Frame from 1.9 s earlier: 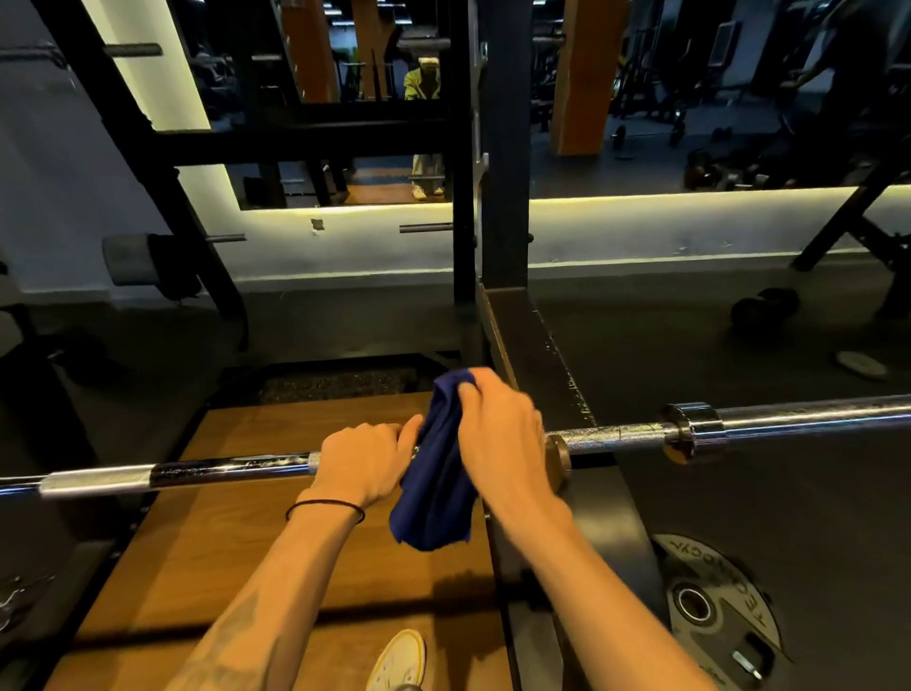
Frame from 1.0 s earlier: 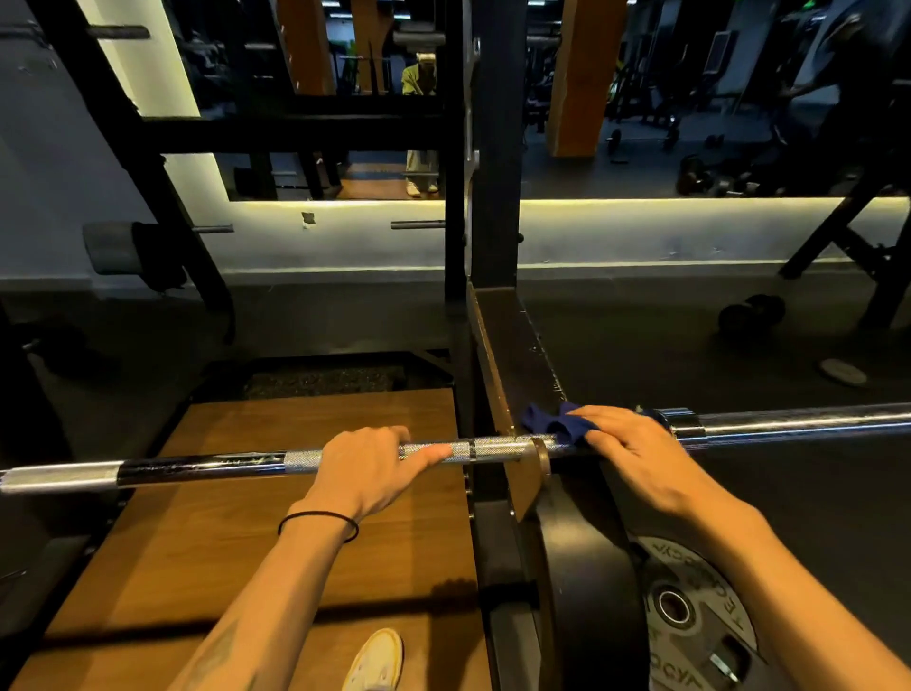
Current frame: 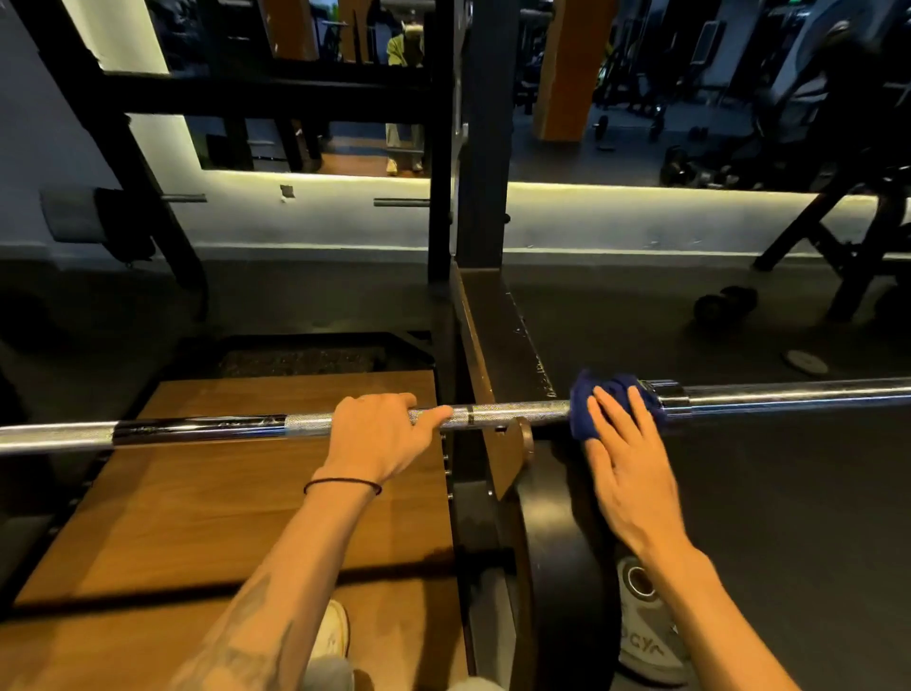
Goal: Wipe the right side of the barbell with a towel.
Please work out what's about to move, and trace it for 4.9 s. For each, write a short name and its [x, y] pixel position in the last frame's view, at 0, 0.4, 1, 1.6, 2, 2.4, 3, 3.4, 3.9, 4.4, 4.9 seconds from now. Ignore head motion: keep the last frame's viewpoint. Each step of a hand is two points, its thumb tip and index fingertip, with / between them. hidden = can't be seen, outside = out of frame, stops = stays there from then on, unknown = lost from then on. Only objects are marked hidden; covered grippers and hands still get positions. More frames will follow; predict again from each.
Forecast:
blue towel: [605, 400] [596, 405] [596, 410] [598, 405] [562, 405] [603, 411] [554, 413] [560, 405] [553, 421] [572, 420] [608, 415]
chrome barbell: [463, 416] [470, 430] [474, 429] [468, 425] [474, 426] [487, 428] stops
left hand: [447, 397]/[411, 404] [453, 433]/[417, 424] [443, 439]/[418, 417] [441, 387]/[421, 406] [439, 398]/[428, 413] [454, 402]/[449, 437] [457, 427]/[455, 425] [466, 404]/[450, 403] [474, 402]/[460, 428] [460, 463]/[456, 409] [483, 436]/[461, 420]
right hand: [595, 436]/[593, 398] [604, 428]/[598, 406] [565, 420]/[557, 407] [569, 419]/[564, 404] [531, 439]/[518, 411] [555, 432]/[545, 401] [550, 448]/[534, 405] [531, 446]/[520, 404] [539, 477]/[527, 428] [562, 466]/[550, 418] [597, 457]/[597, 410]

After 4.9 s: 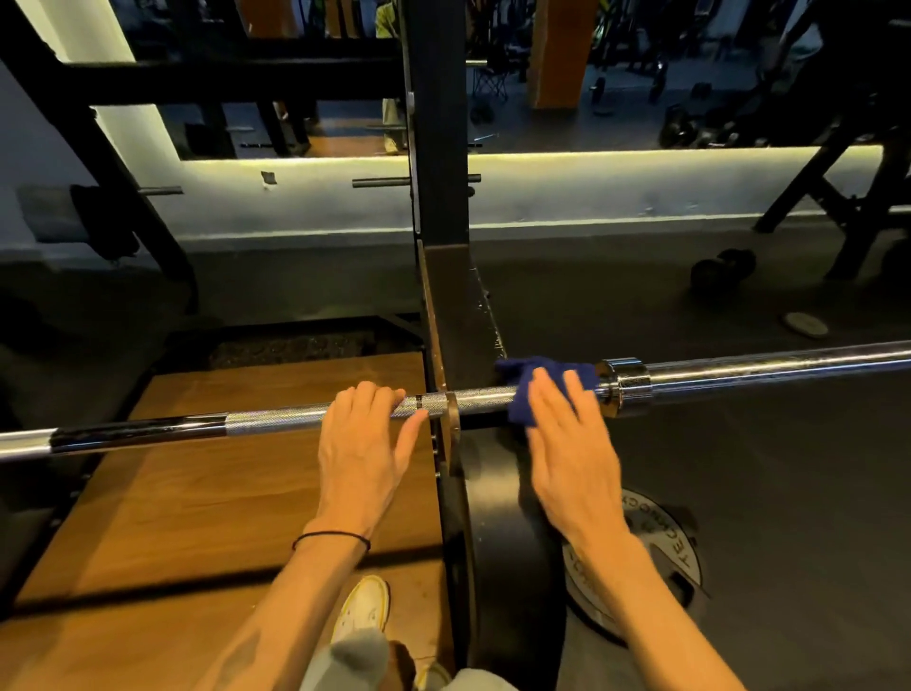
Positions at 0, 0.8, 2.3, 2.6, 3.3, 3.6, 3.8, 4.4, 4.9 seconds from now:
blue towel: [549, 388] [566, 395] [572, 387] [559, 385] [517, 400] [576, 396] [527, 399] [577, 384] [581, 389]
left hand: [420, 415]/[401, 399] [424, 417]/[399, 397] [418, 411]/[411, 396] [401, 427]/[404, 405] [425, 408]/[412, 386] [423, 402]/[407, 385] [426, 409]/[411, 389] [425, 398]/[413, 388] [435, 382]/[412, 398]
right hand: [538, 430]/[540, 383] [543, 390]/[552, 366] [530, 396]/[530, 376] [544, 411]/[540, 371] [466, 415]/[443, 390] [524, 397]/[520, 371] [504, 421]/[485, 389] [554, 393]/[542, 384] [540, 398]/[536, 379]

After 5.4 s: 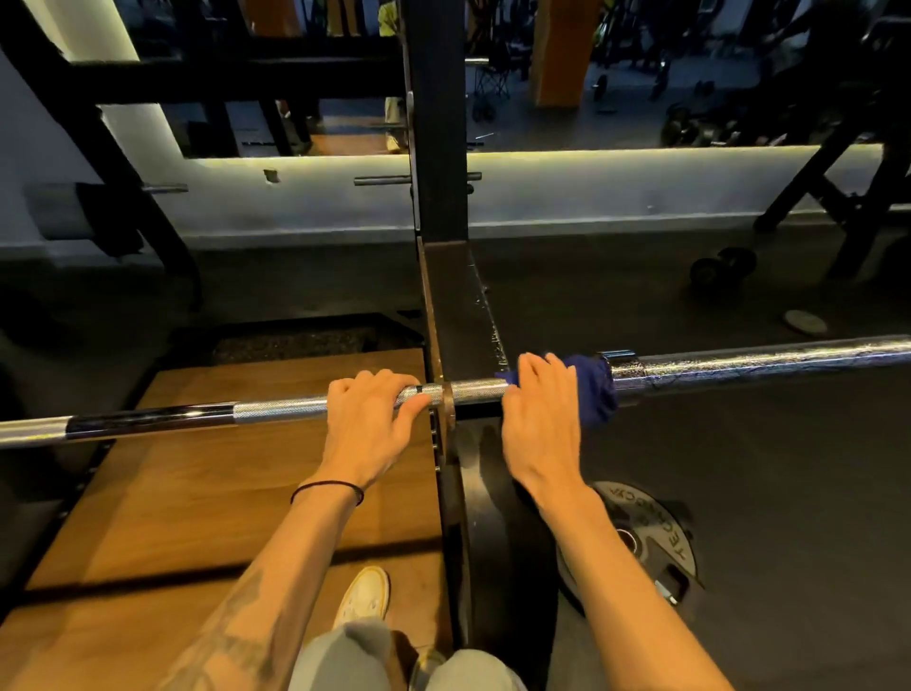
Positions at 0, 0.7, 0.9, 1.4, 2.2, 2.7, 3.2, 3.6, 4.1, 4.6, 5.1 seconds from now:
blue towel: [578, 388] [547, 380] [557, 390] [534, 392] [534, 390] [554, 379] [571, 384] [568, 385] [538, 382] [709, 354] [614, 379]
chrome barbell: [426, 395] [423, 394] [424, 395] [425, 394] [425, 394] [423, 394] [423, 394] [421, 395] [442, 394] [482, 387] [486, 387]
left hand: [427, 387]/[420, 382] [416, 393]/[419, 376] [416, 395]/[416, 377] [415, 400]/[415, 383] [412, 402]/[414, 384] [412, 401]/[414, 385] [411, 404]/[415, 387] stops
right hand: [512, 386]/[515, 376] [541, 416]/[522, 362] [501, 433]/[497, 368] [505, 437]/[477, 364] [506, 435]/[476, 364] [549, 413]/[542, 348] [514, 425]/[522, 359] [508, 420]/[513, 359] [526, 422]/[513, 374] [773, 336]/[759, 322] [642, 388]/[639, 350]

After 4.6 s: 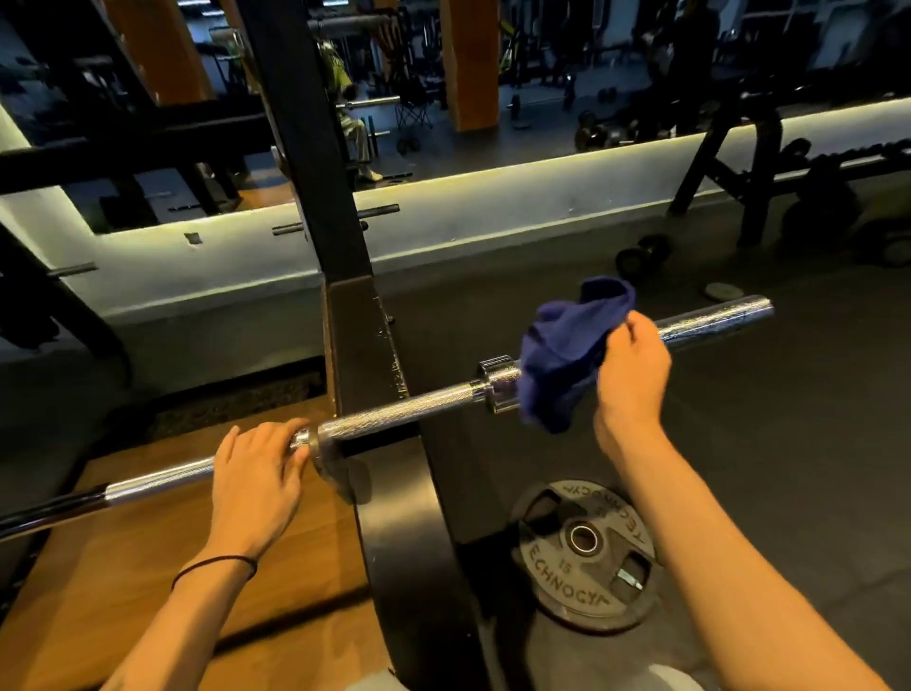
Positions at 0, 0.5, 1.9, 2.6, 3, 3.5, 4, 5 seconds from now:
blue towel: [567, 349] [499, 387] [543, 380] [598, 363] [598, 361] [545, 376] [536, 380] [537, 384]
chrome barbell: [377, 419] [381, 418] [405, 409] [413, 409] [429, 403] [435, 397] [439, 402] [446, 404]
left hand: [299, 455]/[303, 426] [301, 456]/[305, 425] [310, 437]/[311, 428] [287, 413]/[306, 417] [499, 352]/[482, 334] [513, 375]/[479, 349] [518, 403]/[479, 351] [496, 421]/[474, 356]
right hand: [613, 323]/[602, 311] [523, 391]/[518, 354] [533, 388]/[531, 345] [573, 349]/[564, 342] [575, 358]/[559, 346] [553, 372]/[537, 338] [548, 379]/[537, 341] [546, 365]/[538, 352]

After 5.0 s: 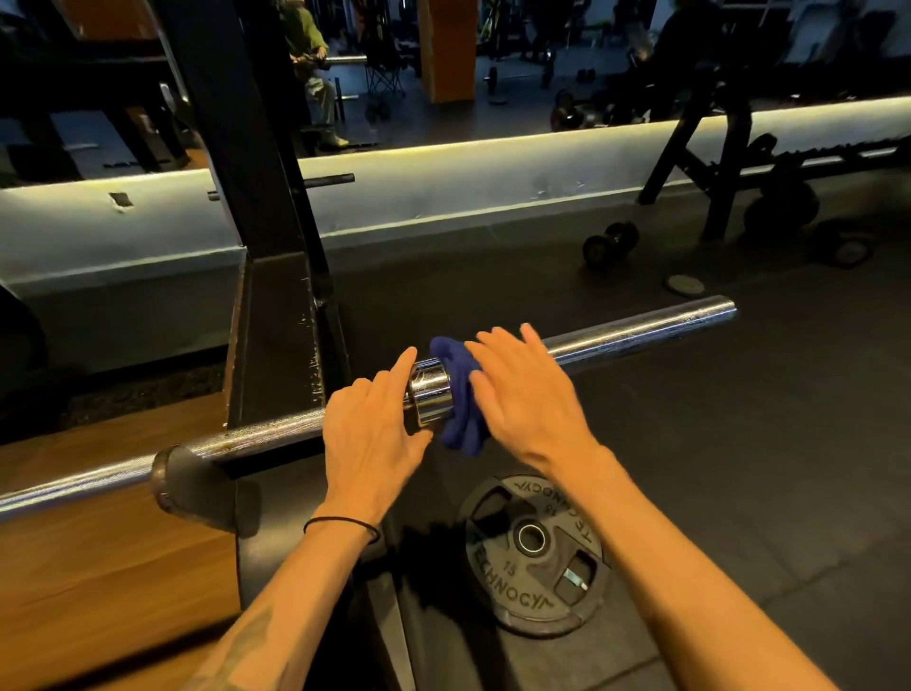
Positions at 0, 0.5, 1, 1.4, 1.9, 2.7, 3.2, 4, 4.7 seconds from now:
blue towel: [470, 392] [470, 391] [521, 393] [538, 373] [583, 360] [547, 377] [523, 381] [534, 380] [563, 372]
chrome barbell: [363, 412] [366, 412] [364, 412] [361, 409] [364, 409] [376, 411] stops
left hand: [423, 432]/[400, 356] [440, 430]/[405, 357] [450, 424]/[417, 369] [453, 401]/[404, 353] [446, 425]/[416, 368] [454, 336]/[437, 359] [450, 371]/[446, 390] [455, 340]/[432, 369] [466, 393]/[448, 371]
right hand: [479, 372]/[475, 353] [477, 367]/[475, 362] [476, 375]/[471, 364] [511, 362]/[511, 349] [584, 350]/[593, 339] [525, 358]/[526, 365] [523, 353]/[524, 362] [500, 370]/[497, 353] [560, 346]/[559, 344]

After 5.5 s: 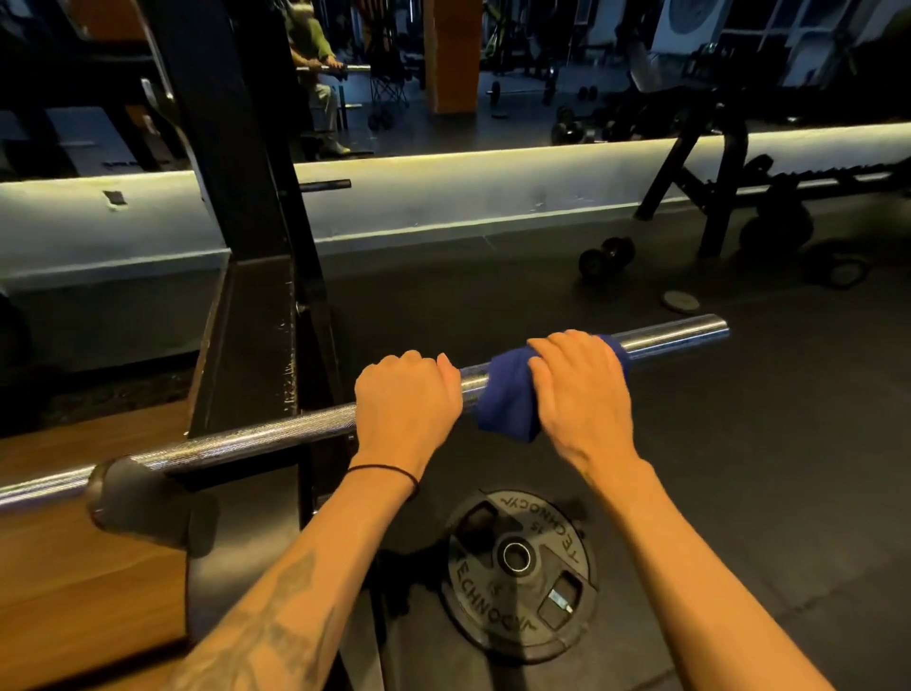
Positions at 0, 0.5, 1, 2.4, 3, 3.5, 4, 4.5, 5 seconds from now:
blue towel: [541, 385] [548, 383] [571, 373] [581, 375] [604, 366] [618, 361] [620, 363] [609, 373] [602, 370]
left hand: [439, 368]/[423, 394] [443, 374]/[435, 391] [445, 396]/[432, 373] [456, 358]/[438, 352] [465, 400]/[442, 374] [468, 427]/[441, 372] [471, 354]/[448, 365] [520, 350]/[500, 348] [526, 382]/[502, 369]
right hand: [543, 358]/[544, 352] [550, 360]/[553, 351] [573, 351]/[573, 357] [577, 347]/[572, 356] [557, 347]/[554, 358] [551, 351]/[550, 362] [575, 353]/[577, 359] [543, 358]/[539, 348] [566, 366]/[562, 339]

